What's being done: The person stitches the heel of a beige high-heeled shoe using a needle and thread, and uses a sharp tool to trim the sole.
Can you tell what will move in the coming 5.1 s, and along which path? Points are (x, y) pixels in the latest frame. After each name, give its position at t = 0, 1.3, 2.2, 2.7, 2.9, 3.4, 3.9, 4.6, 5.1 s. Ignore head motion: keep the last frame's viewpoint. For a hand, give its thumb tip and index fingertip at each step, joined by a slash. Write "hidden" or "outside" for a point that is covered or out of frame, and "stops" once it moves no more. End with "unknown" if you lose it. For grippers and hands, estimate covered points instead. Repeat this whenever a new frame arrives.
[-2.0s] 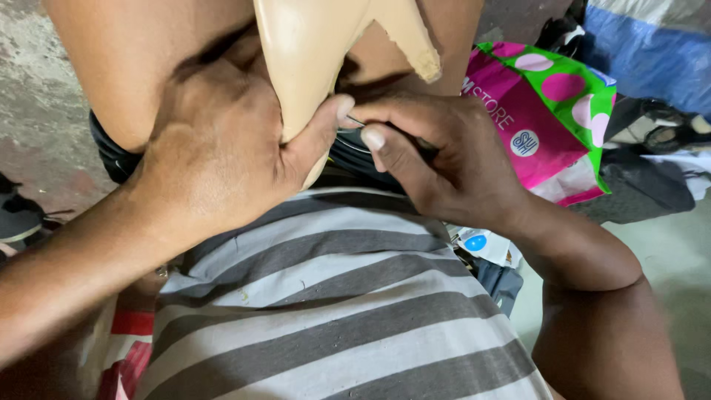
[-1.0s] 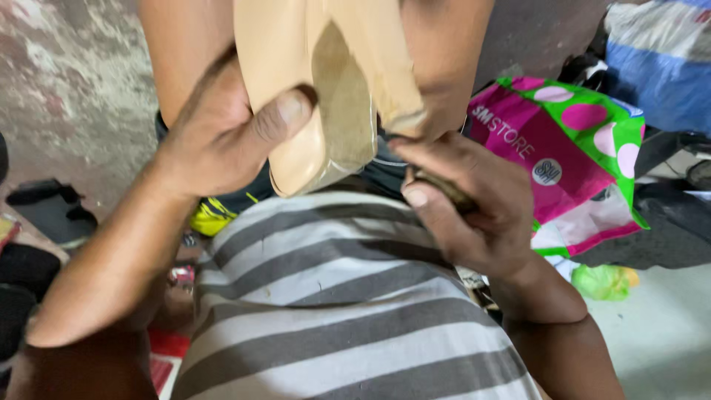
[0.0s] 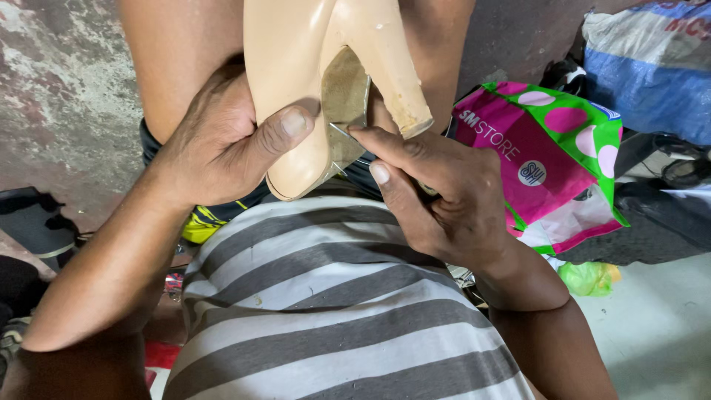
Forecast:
beige high-heeled shoe: (322, 78) (349, 91) (333, 96) (328, 99) (323, 107) (317, 106) (314, 107) stops
awl with thick wooden handle: (405, 172) (393, 140) (424, 161) (406, 168) (411, 157) (409, 160) (406, 156) (402, 171) (399, 165)
left hand: (305, 117)/(315, 98) (331, 162)/(319, 113) (313, 154)/(305, 120) (295, 132)/(286, 126) (286, 137)/(268, 135) (285, 139)/(269, 136) (295, 139)/(277, 139) (284, 139)/(277, 130) (292, 140)/(286, 129)
right hand: (377, 164)/(360, 130) (411, 154)/(396, 129) (416, 178)/(405, 160) (387, 176)/(408, 154) (399, 174)/(404, 192) (395, 171)/(398, 193) (398, 164)/(395, 182) (374, 171)/(392, 161) (370, 169)/(387, 158)

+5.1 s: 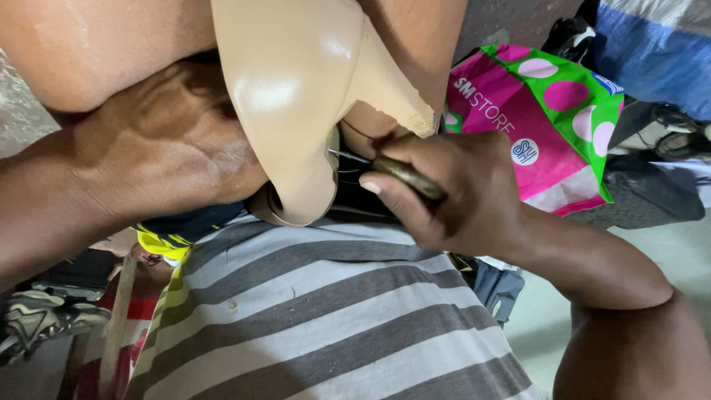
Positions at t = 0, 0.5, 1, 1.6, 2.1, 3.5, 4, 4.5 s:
beige high-heeled shoe: (294, 94) (298, 99) (301, 92) (297, 93) (333, 91) (321, 91) (290, 56) outside
awl with thick wooden handle: (398, 172) (393, 168) (395, 162) (390, 157) (401, 160) (563, 209) outside hidden
left hand: (274, 136)/(267, 122) (268, 147)/(262, 133) (271, 146)/(256, 136) (265, 137)/(243, 128) (276, 166)/(268, 112) (311, 133)/(330, 58) (261, 76)/(281, 17) (131, 27)/outside
right hand: (365, 179)/(384, 161) (374, 183)/(386, 192) (389, 164)/(385, 192) (374, 162)/(377, 190) (379, 180)/(385, 164) (589, 228)/(546, 188) outside outside

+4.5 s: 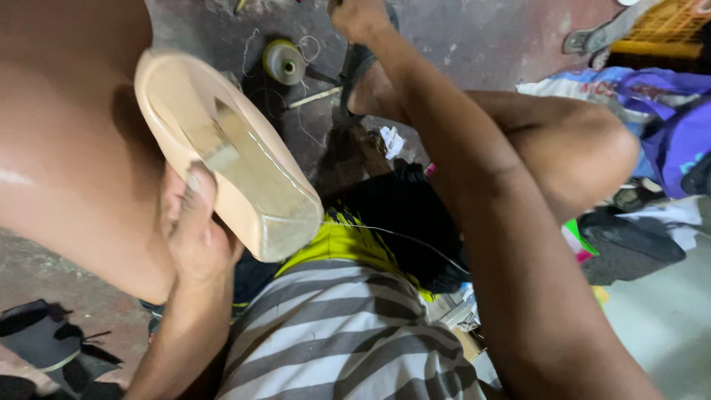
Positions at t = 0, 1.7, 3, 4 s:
beige high-heeled shoe: (226, 153) (247, 171) (289, 209) (273, 203)
slim hooked stitching needle: hidden hidden (335, 245) (351, 259)
left hand: (196, 176)/(206, 132) (209, 205)/(232, 140) (284, 229)/(282, 191) (285, 262)/(288, 240)
right hand: outside (475, 17)/(460, 15) (369, 251)/(345, 238) (365, 256)/(334, 248)

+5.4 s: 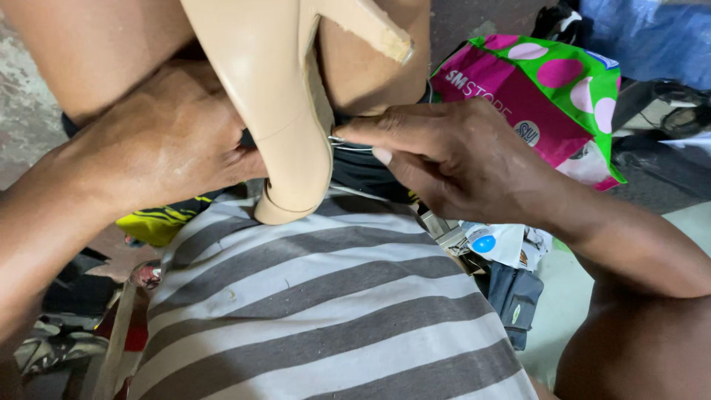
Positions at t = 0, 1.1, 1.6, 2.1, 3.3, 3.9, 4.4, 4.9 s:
beige high-heeled shoe: (278, 83) (261, 80) (263, 79) (287, 72) (292, 74) stops
slim hooked stitching needle: (350, 142) (352, 154) (352, 156) (346, 142) (334, 143) (331, 141) (329, 137) (341, 136)
left hand: (280, 165)/(282, 116) (271, 169)/(280, 121) (284, 169)/(289, 124) (292, 159)/(291, 111) (293, 161)/(295, 121) (295, 156)/(295, 120) (295, 155)/(295, 117) (292, 166)/(278, 119)
right hand: (391, 158)/(338, 129) (391, 155)/(344, 134) (399, 166)/(346, 136) (381, 152)/(352, 135) (363, 149)/(342, 140) (363, 148)/(344, 129) (356, 145)/(341, 129) (355, 138)/(348, 127)

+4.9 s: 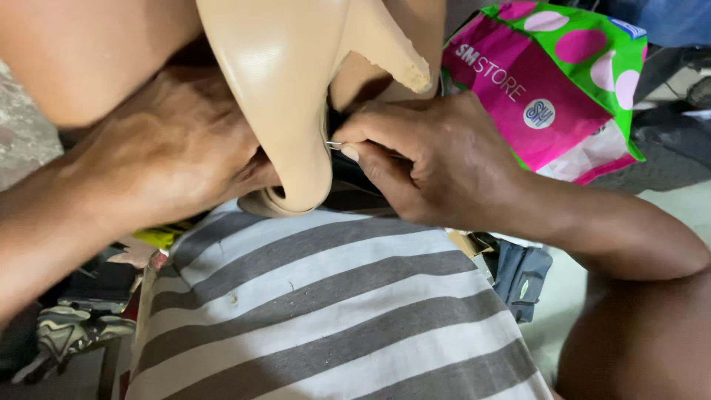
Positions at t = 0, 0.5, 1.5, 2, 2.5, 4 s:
beige high-heeled shoe: (283, 72) (276, 87) (253, 92) (267, 85) (295, 84) (242, 74)
slim hooked stitching needle: (339, 146) (345, 148) (331, 141) (332, 137) (363, 125) (355, 184)
white thread: (339, 150) (210, 187) (345, 214) (346, 188) (347, 163) (375, 221)
left hand: (288, 172)/(271, 123) (201, 137)/(207, 132) (266, 145)/(287, 126) (271, 150)/(288, 132) (279, 155)/(299, 128) (266, 157)/(277, 173)
right hand: (354, 147)/(345, 136) (376, 157)/(350, 140) (365, 152)/(339, 125) (344, 146)/(350, 125) (341, 154)/(417, 108) (335, 208)/(345, 145)

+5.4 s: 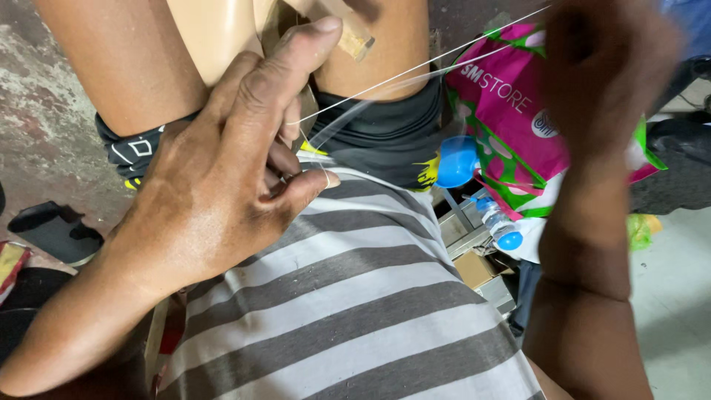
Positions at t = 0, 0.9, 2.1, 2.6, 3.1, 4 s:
beige high-heeled shoe: (233, 39) (233, 39) (260, 48) (261, 48) (260, 53) (255, 49)
slim hooked stitching needle: hidden (396, 141) (356, 137) (335, 124) (406, 134) (462, 82)
white thread: (389, 83) (355, 129) (326, 107) (335, 112) (331, 116) (380, 90)
left hand: (330, 179)/(309, 32) (181, 86)/(164, 52) (273, 122)/(259, 80) (230, 114)/(227, 120) (286, 130)/(285, 103) (246, 99)/(246, 59)
right hand: (544, 50)/(544, 43) (369, 158)/(364, 110) (320, 172)/(364, 43) (329, 135)/(341, 90) (418, 103)/(405, 122) (465, 92)/(446, 74)

